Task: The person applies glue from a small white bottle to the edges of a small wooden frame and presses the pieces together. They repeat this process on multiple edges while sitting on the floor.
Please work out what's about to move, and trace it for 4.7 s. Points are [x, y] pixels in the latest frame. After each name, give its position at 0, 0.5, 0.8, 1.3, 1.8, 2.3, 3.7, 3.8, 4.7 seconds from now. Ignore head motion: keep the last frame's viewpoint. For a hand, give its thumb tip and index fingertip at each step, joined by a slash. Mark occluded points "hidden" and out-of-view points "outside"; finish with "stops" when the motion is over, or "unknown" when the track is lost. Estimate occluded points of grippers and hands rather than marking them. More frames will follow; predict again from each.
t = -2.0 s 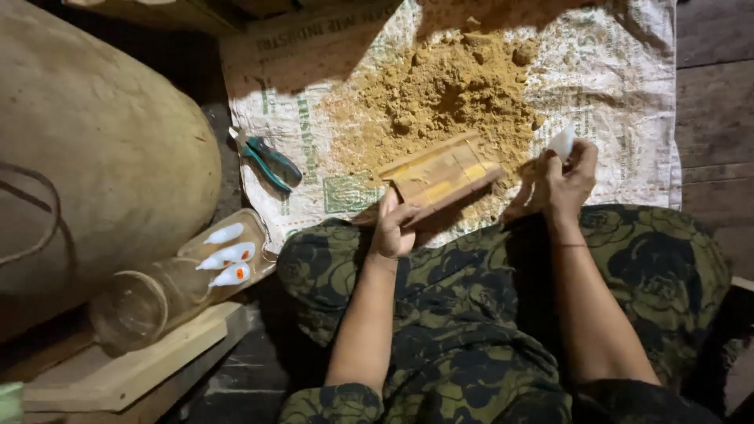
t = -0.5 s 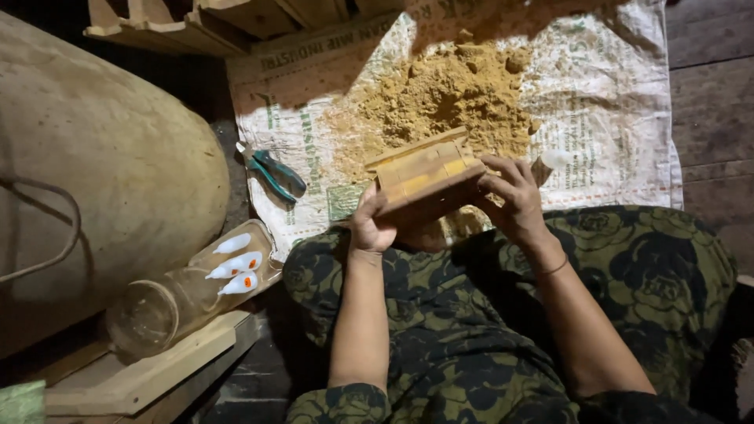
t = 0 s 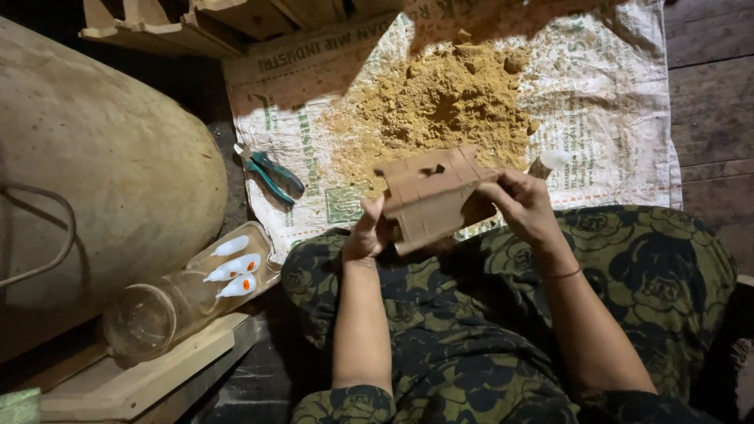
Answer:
left hand: [363, 197]/[406, 180] [407, 210]/[411, 207] [399, 200]/[392, 203] [413, 209]/[401, 210] [414, 218]/[407, 220] [412, 219]/[407, 220] [416, 219]/[411, 219] [415, 217]/[410, 217] [414, 215]/[401, 225]
right hand: [476, 186]/[476, 192] [464, 187]/[479, 163] [484, 132]/[491, 121] [481, 150]/[485, 147] [468, 190]/[474, 174] [466, 193]/[473, 174] [458, 187]/[462, 159] [467, 172]/[467, 157] [457, 180]/[461, 171]

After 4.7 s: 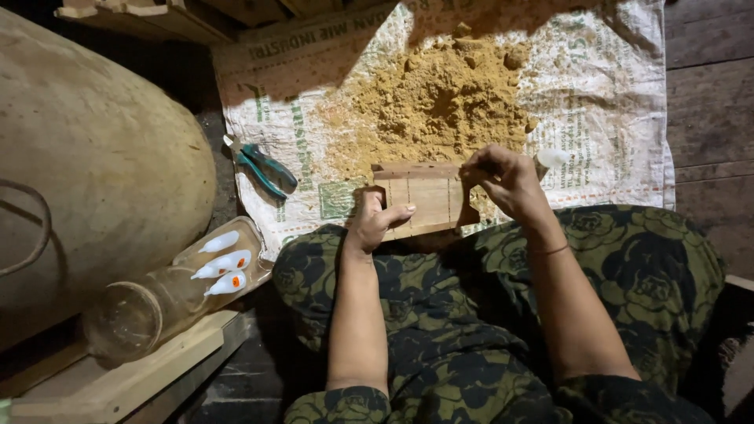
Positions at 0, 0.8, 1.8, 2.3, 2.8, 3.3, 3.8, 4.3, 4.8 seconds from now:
left hand: [413, 214]/[400, 223] [412, 216]/[409, 218] [408, 216]/[408, 219] [409, 217]/[409, 215] [408, 214]/[408, 213] [413, 212]/[409, 213] [408, 219]/[405, 221] [414, 215]/[410, 216] [415, 213]/[412, 211]
right hand: [458, 178]/[463, 169] [449, 181]/[455, 165] [456, 175]/[461, 168] [447, 178]/[451, 156] [485, 145]/[489, 147] [475, 163]/[482, 164] [451, 185]/[461, 166] [459, 166]/[463, 149] [487, 146]/[490, 146]

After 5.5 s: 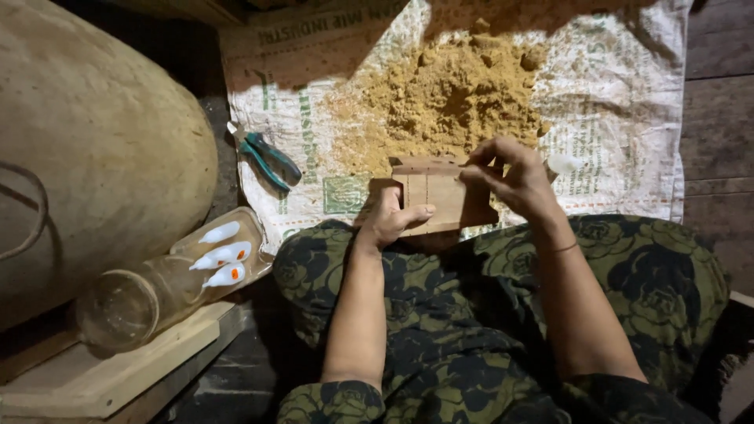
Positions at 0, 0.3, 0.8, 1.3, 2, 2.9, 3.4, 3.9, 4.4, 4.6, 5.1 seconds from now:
left hand: [426, 219]/[423, 214] [431, 214]/[421, 213] [435, 215]/[420, 220] [431, 216]/[419, 218] [437, 214]/[418, 220] [438, 216]/[430, 208] [435, 223]/[428, 207] [440, 212]/[440, 195] [460, 212]/[433, 204] [444, 217]/[431, 207] [452, 221]/[437, 200]
right hand: [464, 174]/[471, 164] [466, 173]/[470, 161] [454, 183]/[457, 157] [506, 147]/[514, 140] [455, 167]/[456, 160] [517, 136]/[509, 135] [436, 163]/[439, 165] [421, 205]/[420, 172] [431, 200]/[439, 163] [416, 208]/[418, 171] [486, 131]/[486, 139]

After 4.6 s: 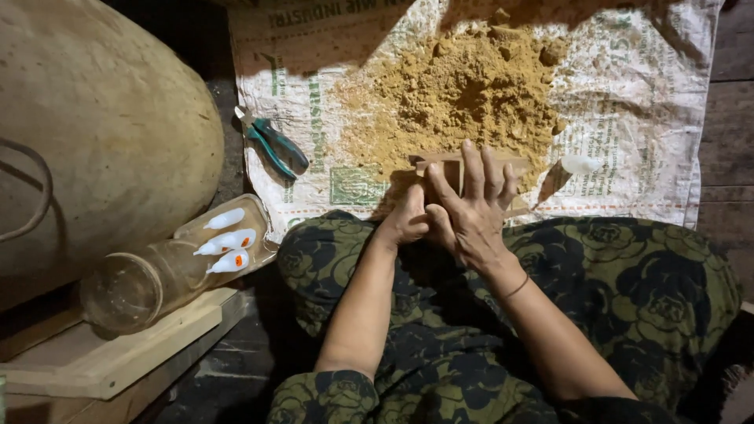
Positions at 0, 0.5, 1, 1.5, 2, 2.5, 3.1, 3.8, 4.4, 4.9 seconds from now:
left hand: [452, 214]/[439, 203] [460, 219]/[445, 196] [451, 219]/[440, 204] [453, 215]/[440, 191] [441, 223]/[447, 195] [449, 210]/[438, 192] [449, 222]/[426, 217] [444, 223]/[439, 207] [446, 216]/[446, 202] [436, 218]/[429, 204]
right hand: [425, 205]/[429, 168] [500, 128]/[500, 137] [528, 128]/[528, 134] [426, 170]/[430, 171] [422, 205]/[417, 175] [427, 206]/[423, 185] [441, 199]/[440, 176] [447, 199]/[448, 181] [431, 203]/[428, 179] [440, 200]/[437, 179]

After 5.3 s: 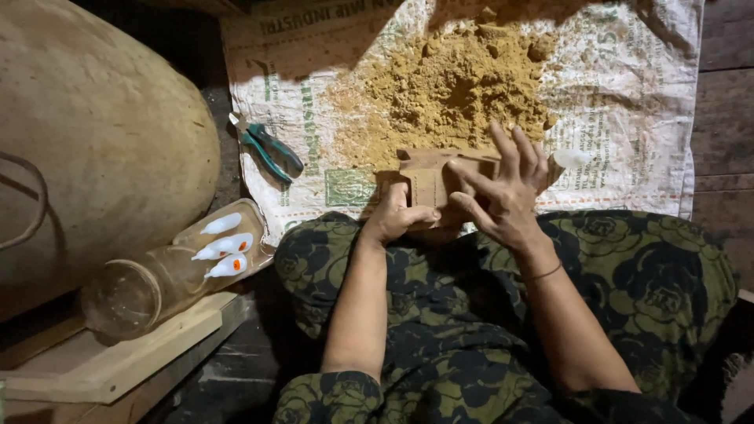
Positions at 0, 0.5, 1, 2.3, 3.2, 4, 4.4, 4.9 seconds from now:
left hand: [445, 222]/[432, 211] [438, 217]/[427, 216] [450, 219]/[428, 211] [430, 216]/[423, 207] [418, 217]/[413, 205] [416, 215]/[410, 203] [416, 215]/[410, 201] [422, 210]/[413, 197]
right hand: [451, 191]/[448, 166] [459, 196]/[453, 181] [457, 189]/[452, 170] [485, 186]/[510, 130] [496, 146]/[498, 146] [497, 168]/[499, 164] [499, 161]/[496, 147] [483, 170]/[489, 141]

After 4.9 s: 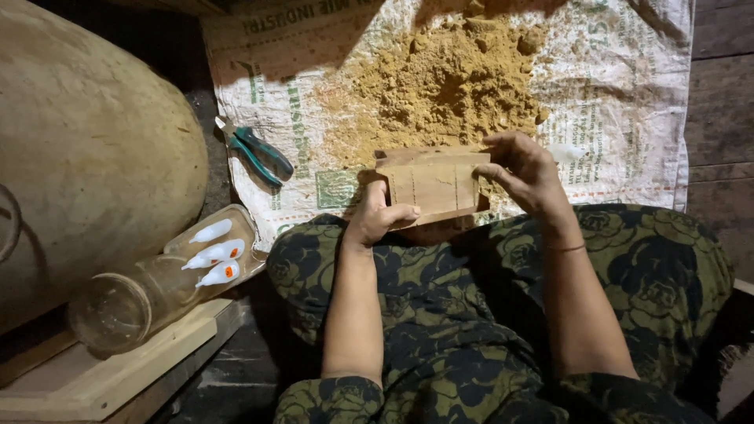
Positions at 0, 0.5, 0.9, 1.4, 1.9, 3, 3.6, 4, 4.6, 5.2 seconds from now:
small wooden box frame: [432, 185] [433, 186] [433, 189] [432, 184] [433, 185] [437, 184] [445, 179] [442, 191] [452, 197] [452, 196]
left hand: [415, 210]/[406, 197] [414, 218]/[405, 196] [414, 216]/[404, 193] [416, 215]/[411, 191] [408, 213]/[402, 193] [418, 215]/[404, 205] [436, 213]/[427, 206] [433, 210]/[440, 186] [428, 233]/[425, 213] [433, 226]/[430, 198]
right hand: [475, 169]/[480, 140] [485, 147]/[484, 135] [490, 143]/[489, 134] [483, 157]/[489, 155] [469, 159]/[477, 154] [494, 136]/[493, 131] [485, 139]/[484, 148] [415, 169]/[415, 173] [418, 178]/[416, 152] [426, 152]/[419, 142]

